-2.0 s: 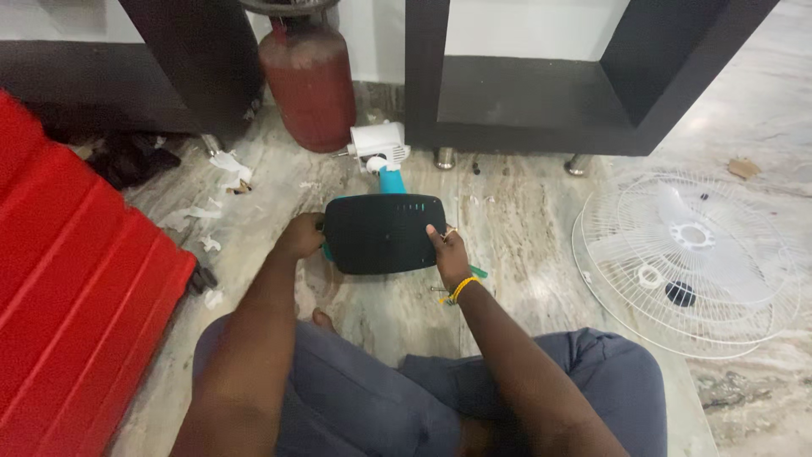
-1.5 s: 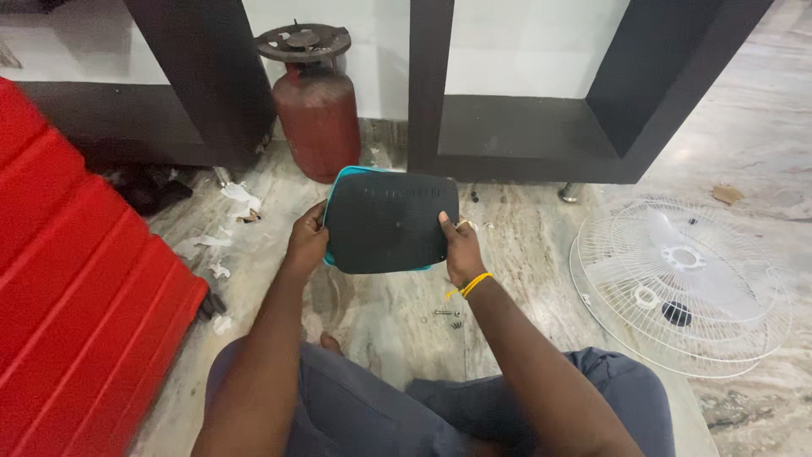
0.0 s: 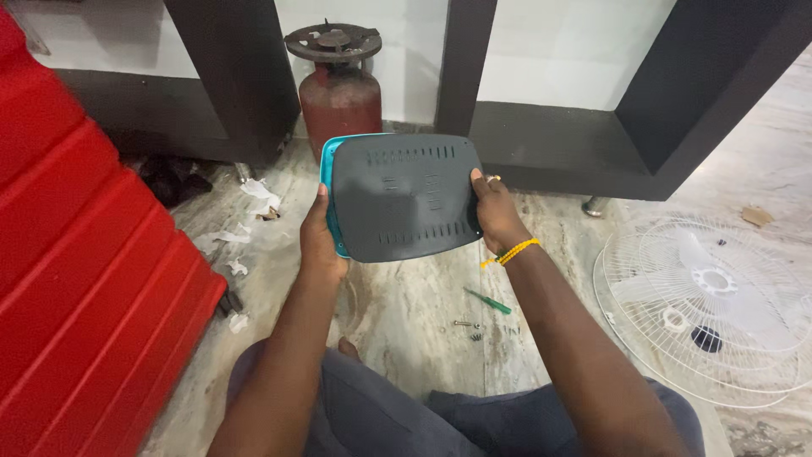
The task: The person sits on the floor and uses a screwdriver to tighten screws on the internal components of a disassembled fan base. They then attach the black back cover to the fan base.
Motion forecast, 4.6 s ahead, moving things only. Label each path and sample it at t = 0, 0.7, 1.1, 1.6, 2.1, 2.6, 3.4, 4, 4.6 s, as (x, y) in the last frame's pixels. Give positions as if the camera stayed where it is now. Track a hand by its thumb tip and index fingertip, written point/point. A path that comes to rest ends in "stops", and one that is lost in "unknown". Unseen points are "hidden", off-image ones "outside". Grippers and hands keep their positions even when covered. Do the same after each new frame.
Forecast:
teal fan base with white motor: (331, 190) (330, 147) (347, 133) (340, 138) hidden hidden hidden hidden hidden
left hand: (320, 188)/(340, 188) (314, 187)/(346, 181) (344, 190)/(337, 171) (342, 188)/(331, 166) (349, 189)/(327, 161) (343, 187)/(326, 161) (332, 189)/(322, 166) (338, 192)/(328, 162) (340, 191)/(330, 162)
right hand: (476, 172)/(468, 184) (468, 173)/(470, 179) (468, 175)/(476, 180) (462, 181)/(471, 169) (454, 186)/(474, 162) (452, 187)/(476, 164) (469, 188)/(470, 178) (466, 199)/(476, 181) (467, 195)/(473, 172)

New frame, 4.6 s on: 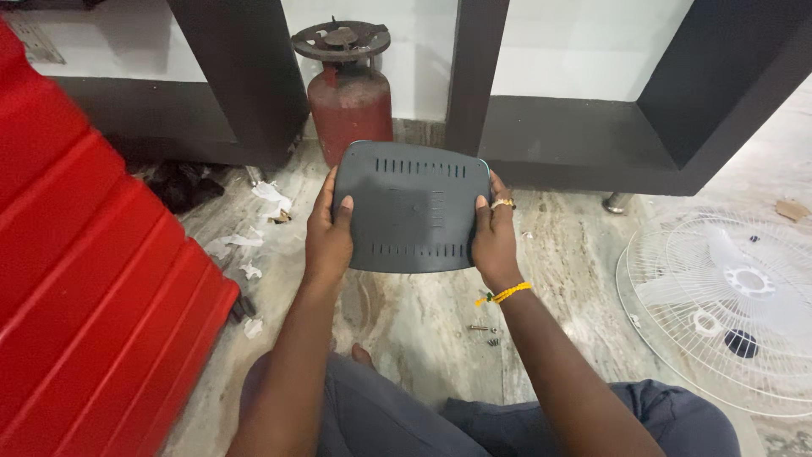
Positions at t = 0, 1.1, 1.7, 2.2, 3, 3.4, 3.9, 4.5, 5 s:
black vented back cover: (411, 208) (419, 217) (419, 222) (415, 228) (421, 241) (424, 242) (434, 244) (448, 252) (451, 264)
teal fan base with white motor: hidden hidden hidden hidden hidden hidden hidden (436, 192) (445, 212)
left hand: (349, 195)/(338, 166) (362, 197)/(349, 168) (360, 205)/(355, 172) (359, 209)/(352, 175) (374, 206)/(368, 194) (377, 204)/(368, 193) (393, 212)/(376, 201) (410, 220)/(389, 207) (417, 235)/(396, 220)
right hand: (480, 197)/(487, 172) (478, 210)/(494, 188) (477, 218)/(496, 194) (467, 224)/(494, 187) (473, 227)/(489, 198) (478, 226)/(492, 199) (486, 230)/(505, 202) (497, 240)/(522, 218) (545, 284)/(540, 276)

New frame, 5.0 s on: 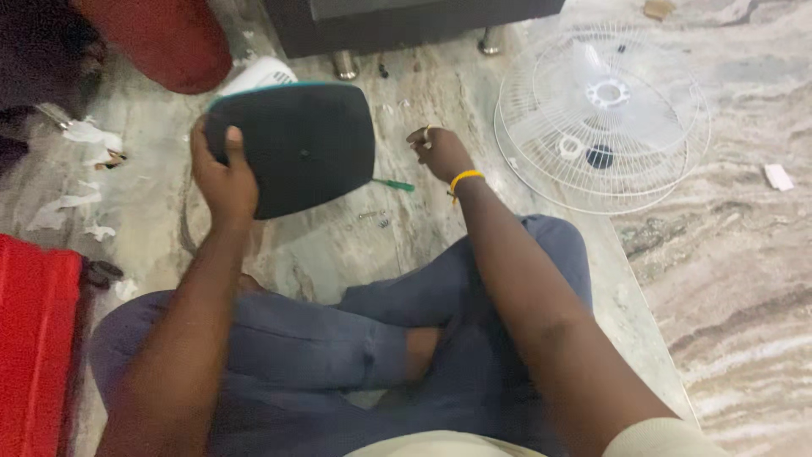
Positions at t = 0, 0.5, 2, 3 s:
black vented back cover: (296, 150) (311, 161) (276, 143) (235, 141)
teal fan base with white motor: (266, 89) (281, 107) (221, 75) hidden
small metal screw: hidden hidden (369, 126) (127, 92)
left hand: (237, 126)/(211, 113) (262, 139)/(243, 119) (215, 112)/(179, 79) (148, 107)/(128, 74)
right hand: (415, 146)/(410, 139) (420, 199)/(416, 191) (374, 131)/(374, 123) (142, 100)/(134, 85)

